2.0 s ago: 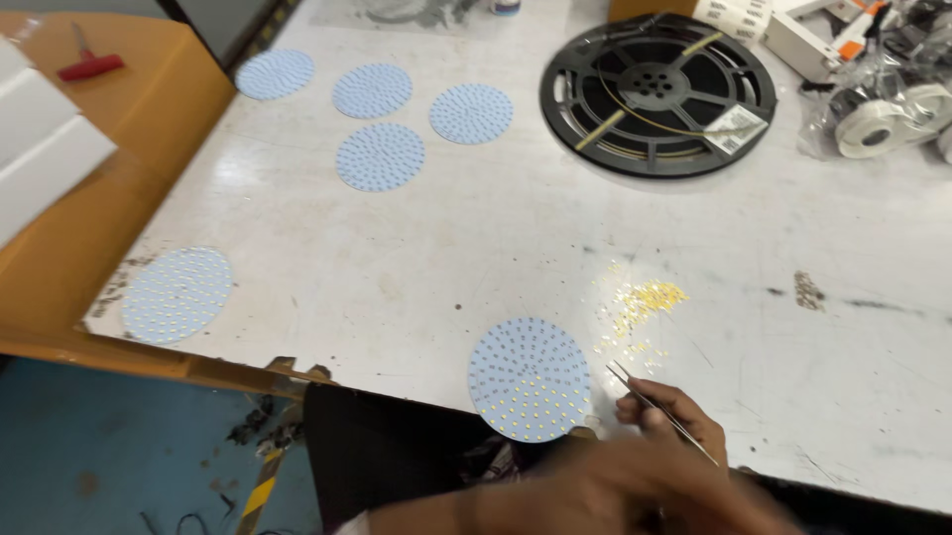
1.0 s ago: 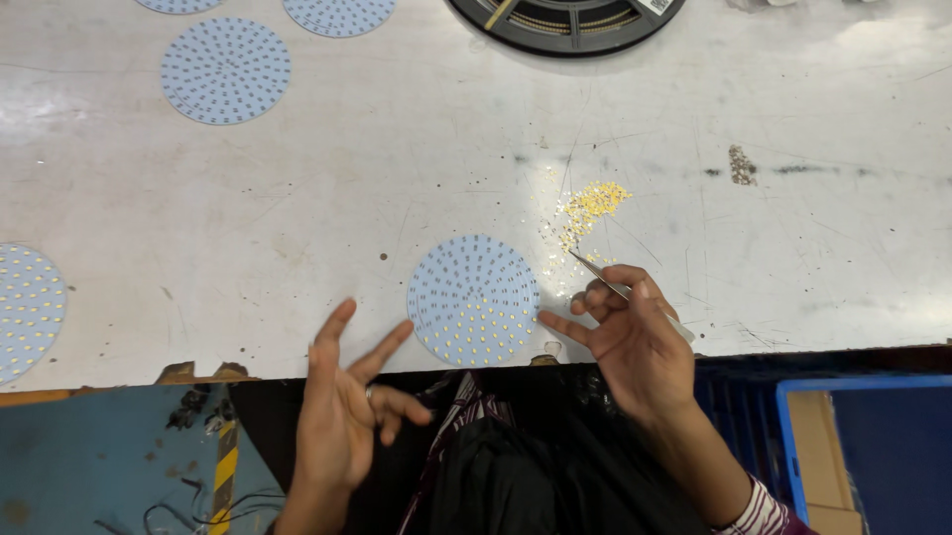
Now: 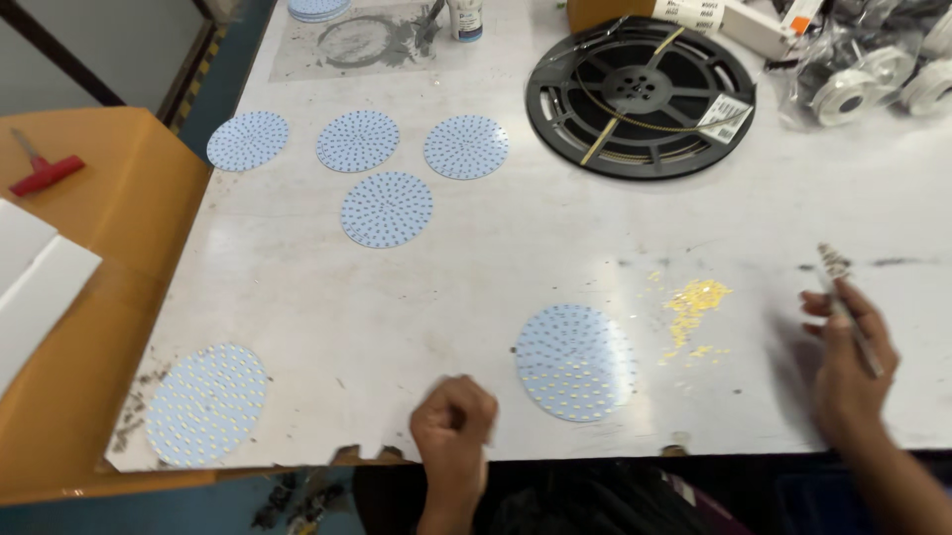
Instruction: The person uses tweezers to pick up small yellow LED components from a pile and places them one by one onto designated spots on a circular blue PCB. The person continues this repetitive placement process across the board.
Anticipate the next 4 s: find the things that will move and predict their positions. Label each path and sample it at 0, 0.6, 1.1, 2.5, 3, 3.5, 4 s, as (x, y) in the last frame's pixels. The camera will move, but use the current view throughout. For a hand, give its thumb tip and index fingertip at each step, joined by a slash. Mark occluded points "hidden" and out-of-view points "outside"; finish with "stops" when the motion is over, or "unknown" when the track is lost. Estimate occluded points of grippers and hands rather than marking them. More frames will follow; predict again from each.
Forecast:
metal tweezers: (849, 321) (805, 360) (764, 397) (748, 396) (773, 402) (871, 368) (842, 398)
left hand: (499, 396)/(495, 400) (852, 455)/(826, 431) (863, 452)/(842, 394) (438, 388)/(439, 377) (442, 405)/(445, 395) (476, 453)/(467, 385) (506, 456)/(543, 398)
right hand: (838, 312)/(839, 280) (778, 364)/(770, 338) (742, 393)/(738, 369) (704, 388)/(717, 381) (729, 375)/(729, 368) (863, 336)/(854, 297) (819, 364)/(797, 340)

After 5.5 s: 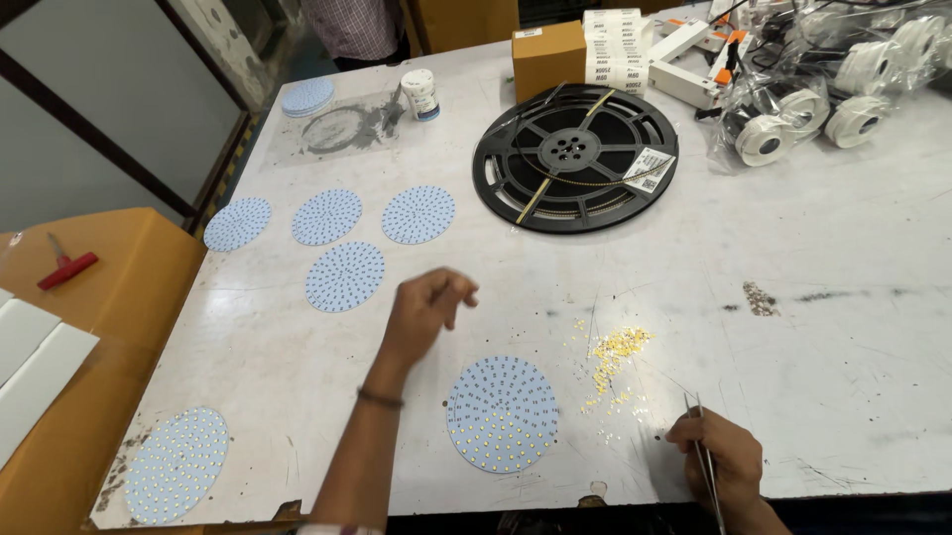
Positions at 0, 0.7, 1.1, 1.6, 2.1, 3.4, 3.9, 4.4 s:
metal tweezers: (705, 462) (722, 456) (722, 468) (710, 471) hidden (659, 466) (674, 477) (621, 373)
left hand: (464, 278)/(473, 292) (442, 285)/(479, 305) (453, 287)/(487, 307) (450, 291)/(485, 311) (426, 286)/(470, 301) (452, 315)/(477, 321) (444, 305)/(467, 317) (434, 310)/(458, 318)
right hand: (695, 430)/(679, 434) (704, 422)/(691, 422) (687, 430)/(679, 405) (679, 448)/(674, 435) (638, 473)/(648, 468) (624, 449)/(610, 442) (646, 476)/(608, 479) (581, 359)/(578, 349)

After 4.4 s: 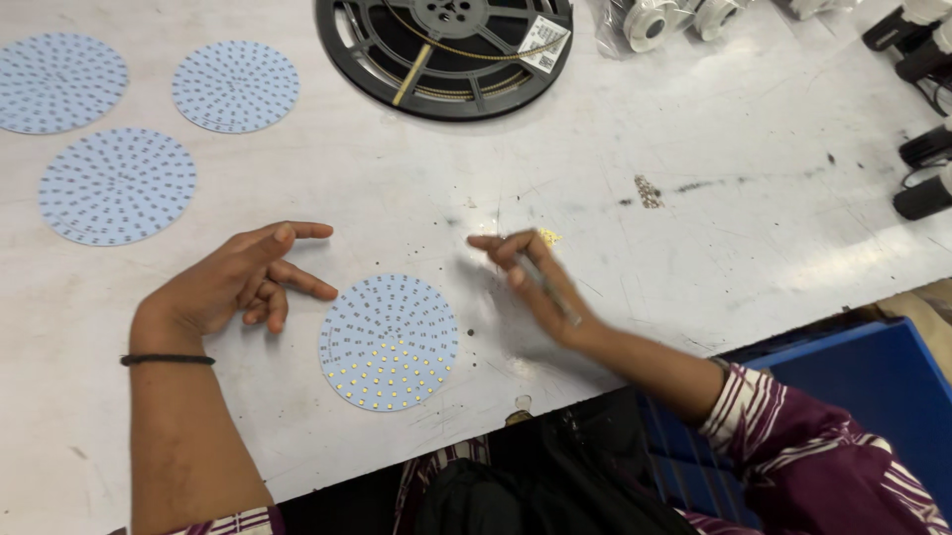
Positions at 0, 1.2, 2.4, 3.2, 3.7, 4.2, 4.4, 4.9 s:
metal tweezers: (544, 285) (544, 359) (632, 158) (639, 160) (609, 141) (660, 182) (656, 194) (619, 202)
round blue PCB half filled with LEDs: (388, 342) (388, 342) (388, 342) (388, 342) (388, 342) (388, 342) (418, 334) (465, 307)
left hand: (295, 220)/(325, 237) (282, 204)/(314, 216) (565, 174)/(587, 163) (566, 152)/(564, 142) (543, 133)/(550, 111) (158, 494)/(134, 447) (198, 462)/(200, 414) (236, 276)/(228, 252)
right hand: (504, 273)/(491, 264) (513, 388)/(519, 342) (615, 117)/(587, 147) (655, 119)/(619, 133) (596, 93)/(567, 111) (634, 162)/(619, 153) (623, 172)/(610, 165) (585, 187)/(575, 181)

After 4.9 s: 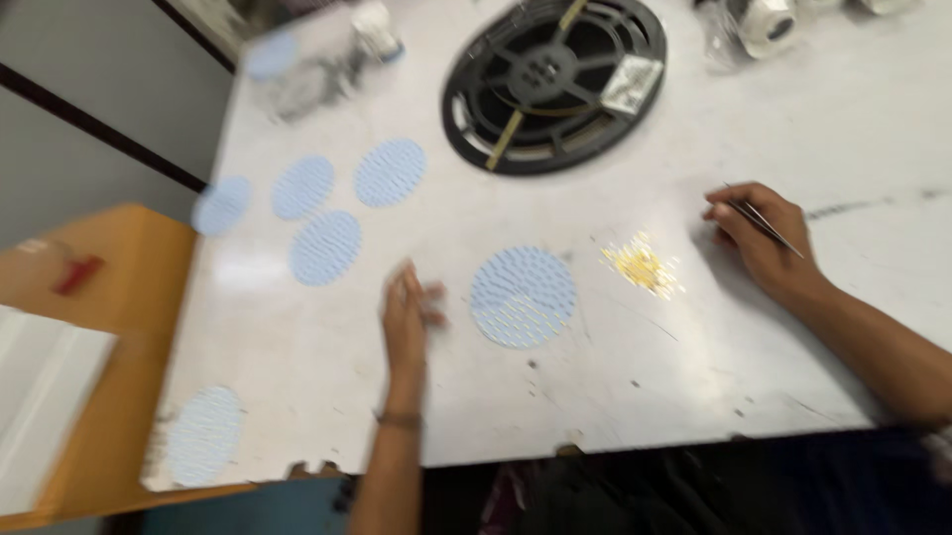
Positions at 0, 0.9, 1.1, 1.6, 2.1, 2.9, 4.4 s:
metal tweezers: (765, 221) (723, 165) (663, 194) (746, 194) (823, 227) (819, 318) (750, 286)
pile of small yellow LEDs: (641, 267) (641, 267) (641, 267) (641, 267) (641, 267) (641, 267) (827, 249)
left hand: (410, 270)/(412, 256) (551, 230)/(579, 223) (553, 229)/(584, 231) (554, 224)/(582, 232) (556, 229)/(577, 236) (573, 234)/(593, 227) (589, 227)/(614, 225)
right hand: (719, 207)/(711, 201) (681, 151)/(658, 161) (627, 191)/(610, 214) (725, 178)/(690, 192) (778, 195)/(749, 202) (810, 271)/(781, 258) (710, 290)/(744, 253)

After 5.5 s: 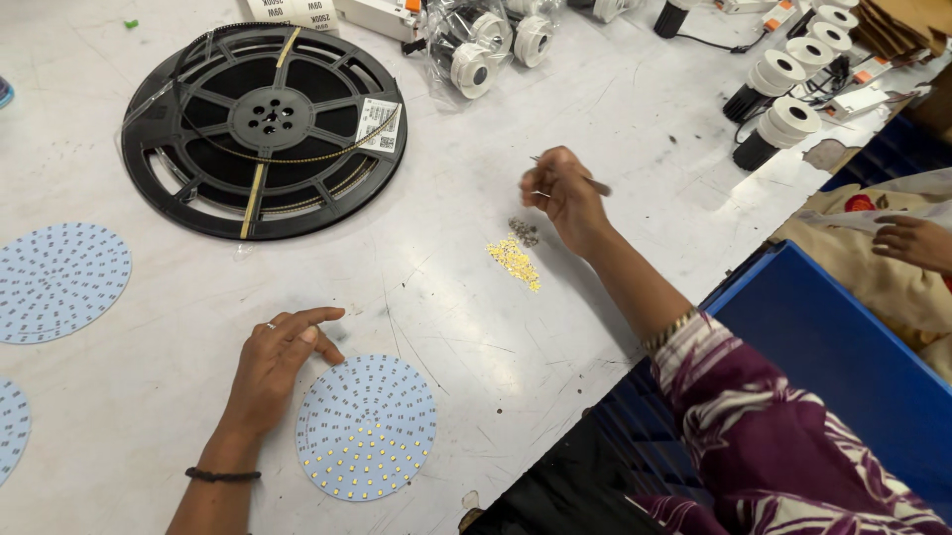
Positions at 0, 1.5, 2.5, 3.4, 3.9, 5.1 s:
metal tweezers: (573, 175) (541, 218) (538, 215) (498, 237) (499, 255) (559, 214)
left hand: (316, 332)/(343, 315) (306, 339)/(331, 326) (306, 337)/(333, 327) (311, 343)/(337, 334) (311, 343)/(335, 334) (308, 338)/(334, 324)
right hand: (561, 152)/(543, 170) (518, 201)/(506, 212) (516, 197)/(503, 210) (474, 232)/(460, 225) (471, 252)/(461, 257) (558, 188)/(524, 201)

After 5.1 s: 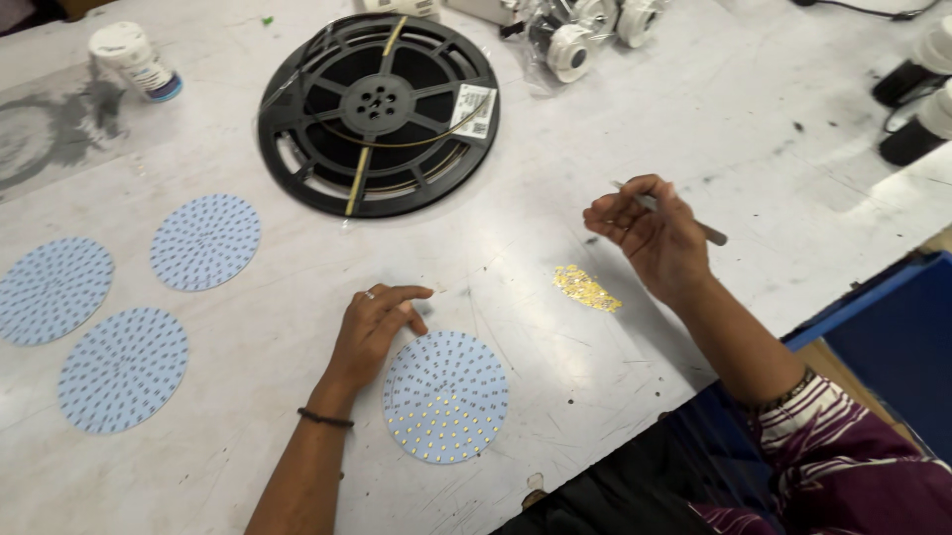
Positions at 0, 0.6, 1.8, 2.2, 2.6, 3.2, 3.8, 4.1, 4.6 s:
metal tweezers: (671, 213) (645, 223) (664, 246) (648, 262) (658, 261) (672, 314) (694, 309) (668, 326) (667, 331)
pile of small yellow LEDs: (586, 290) (586, 290) (586, 290) (586, 290) (586, 290) (589, 286) (590, 312) stops
left hand: (410, 306)/(432, 297) (411, 304)/(433, 294) (353, 294)/(387, 282) (61, 332)/(66, 253) (251, 325)/(291, 302) (383, 323)/(415, 326) (378, 332)/(408, 330) (383, 334)/(416, 334) (393, 339)/(428, 343)
right hand: (673, 185)/(633, 196) (622, 201)/(596, 213) (638, 234)/(624, 244) (618, 248)/(606, 259) (625, 249)/(614, 259) (634, 294)/(616, 291) (657, 316)/(650, 289) (632, 329)/(628, 306) (630, 335)/(627, 311)

